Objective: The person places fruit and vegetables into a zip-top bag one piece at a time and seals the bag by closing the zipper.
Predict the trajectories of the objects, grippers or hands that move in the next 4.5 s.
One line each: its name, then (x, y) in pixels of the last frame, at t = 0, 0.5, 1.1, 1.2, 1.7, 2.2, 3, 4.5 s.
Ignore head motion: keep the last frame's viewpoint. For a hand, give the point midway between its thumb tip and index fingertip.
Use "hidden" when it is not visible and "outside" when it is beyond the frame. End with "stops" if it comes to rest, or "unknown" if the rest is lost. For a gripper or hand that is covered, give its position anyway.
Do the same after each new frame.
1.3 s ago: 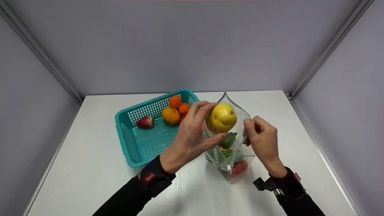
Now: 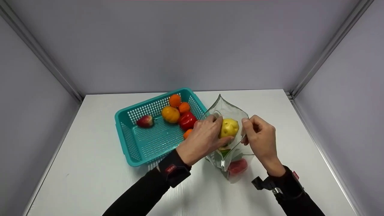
yellow potato: (229, 128) (226, 147) stops
small orange tangerine: (188, 134) (188, 134) (188, 134) (188, 134) (188, 134) (191, 133) (191, 132) (184, 119)
left hand: (227, 128) (218, 125) (191, 123) (190, 124) (188, 128) (188, 130) (190, 134) (185, 121)

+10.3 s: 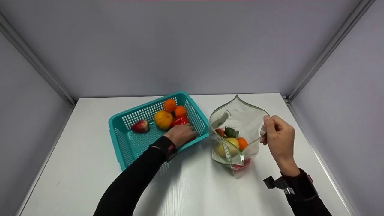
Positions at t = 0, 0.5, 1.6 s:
pink peach: (190, 135) (188, 135) (196, 121)
left hand: (190, 137) (189, 135) (192, 121)

